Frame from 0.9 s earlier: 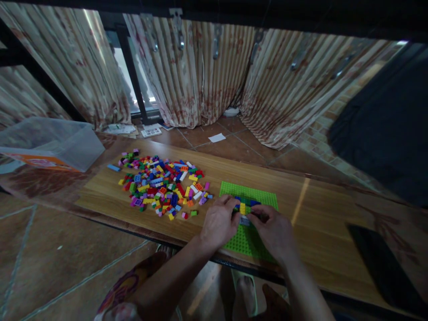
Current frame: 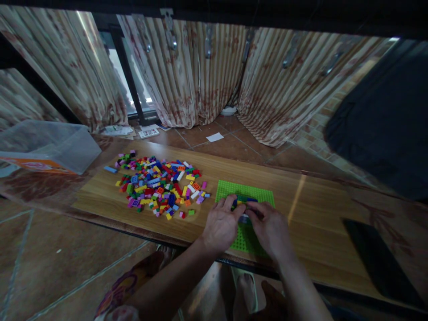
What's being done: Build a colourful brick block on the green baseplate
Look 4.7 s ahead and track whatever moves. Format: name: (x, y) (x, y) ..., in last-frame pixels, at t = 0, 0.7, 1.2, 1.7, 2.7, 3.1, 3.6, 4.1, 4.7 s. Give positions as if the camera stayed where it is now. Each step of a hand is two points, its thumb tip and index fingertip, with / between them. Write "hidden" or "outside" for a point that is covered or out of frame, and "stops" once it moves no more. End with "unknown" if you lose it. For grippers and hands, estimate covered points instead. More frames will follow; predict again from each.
small orange brick: hidden hidden hidden hidden (201, 188) (235, 203) (252, 202) (253, 205) (250, 205)
left hand: (236, 216)/(244, 208) (234, 216)/(244, 203) (186, 176)/(189, 183) (173, 181)/(178, 178) (212, 184)/(216, 187) (235, 196)/(237, 198) (238, 199)/(244, 196) (232, 202)/(237, 195) (233, 203)/(238, 196)
right hand: (250, 209)/(245, 205) (256, 207)/(249, 203) (244, 201)/(243, 199) (221, 202)/(220, 200) (262, 196)/(258, 194) (235, 208)/(235, 203) (254, 206)/(252, 203) (254, 206)/(252, 207) (250, 207)/(251, 208)

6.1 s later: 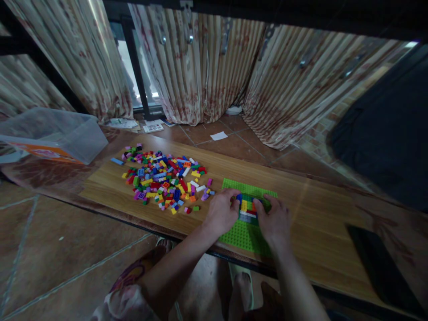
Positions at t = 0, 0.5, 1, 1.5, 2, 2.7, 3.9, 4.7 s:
left hand: (237, 201)/(242, 194) (235, 204)/(241, 197) (216, 184)/(220, 181) (171, 157)/(170, 178) (157, 155)/(156, 177) (130, 173)/(136, 166) (144, 169)/(146, 163) (242, 200)/(240, 199)
right hand: (257, 199)/(263, 196) (256, 201)/(256, 198) (294, 196)/(283, 194) (224, 201)/(220, 196) (205, 200)/(199, 194) (205, 200)/(202, 198) (213, 201)/(206, 198) (241, 207)/(239, 200)

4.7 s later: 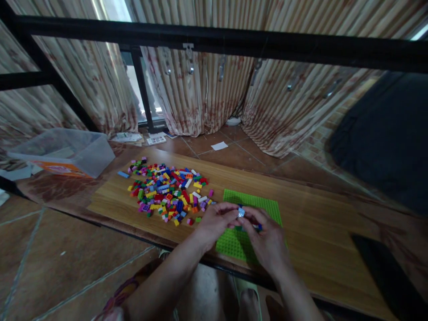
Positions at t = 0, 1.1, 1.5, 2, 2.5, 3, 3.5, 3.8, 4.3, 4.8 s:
light blue brick: (241, 212) (261, 217) stops
small orange brick: hidden hidden hidden hidden hidden hidden hidden (171, 189) (232, 212) (238, 215)
left hand: (243, 211)/(241, 210) (234, 217)/(238, 210) (234, 218)/(238, 210) (234, 220)/(239, 211) (219, 206)/(224, 199) (165, 179)/(169, 178) (167, 202)/(170, 198) (169, 197)/(172, 197) (231, 215)/(235, 211) (237, 216)/(239, 213)
right hand: (243, 217)/(240, 210) (263, 217)/(262, 213) (260, 211)/(261, 211) (260, 212)/(259, 215) (277, 207)/(271, 213) (269, 210)/(268, 216) unknown

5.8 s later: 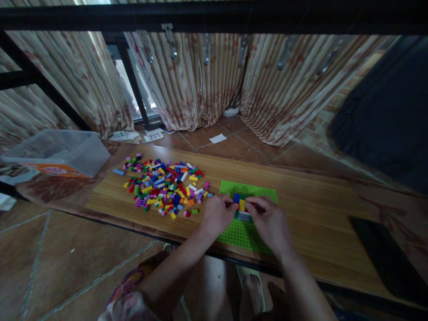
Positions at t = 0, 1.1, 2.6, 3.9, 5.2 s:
dark blue brick: hidden hidden (177, 202) (229, 212) (252, 212)
left hand: (236, 205)/(237, 209) (224, 195)/(224, 205) (144, 169)/(148, 177) (233, 207)/(235, 208) (236, 207)/(240, 202)
right hand: (248, 203)/(244, 201) (256, 199)/(252, 198) (180, 207)/(177, 194) (228, 218)/(225, 207) (255, 214)/(251, 210)

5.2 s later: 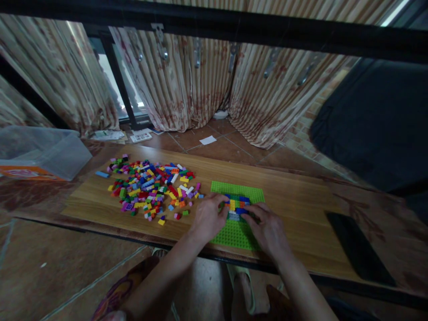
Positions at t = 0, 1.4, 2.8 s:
left hand: (226, 207)/(230, 203) (240, 227)/(240, 208) (224, 220)/(230, 211)
right hand: (244, 213)/(241, 210) (244, 207)/(248, 203) (214, 210)/(214, 209)

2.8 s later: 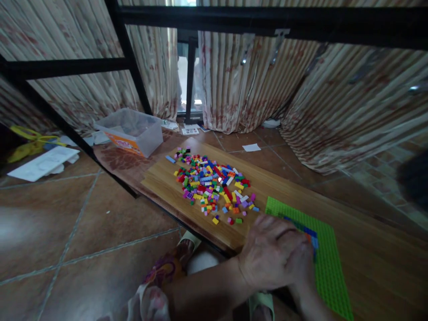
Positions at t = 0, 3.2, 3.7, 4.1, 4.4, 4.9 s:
left hand: (304, 249)/(308, 241) (263, 235)/(265, 236) (264, 235)/(265, 238) (262, 234)/(263, 238) (269, 240)/(275, 232) (253, 209)/(258, 206)

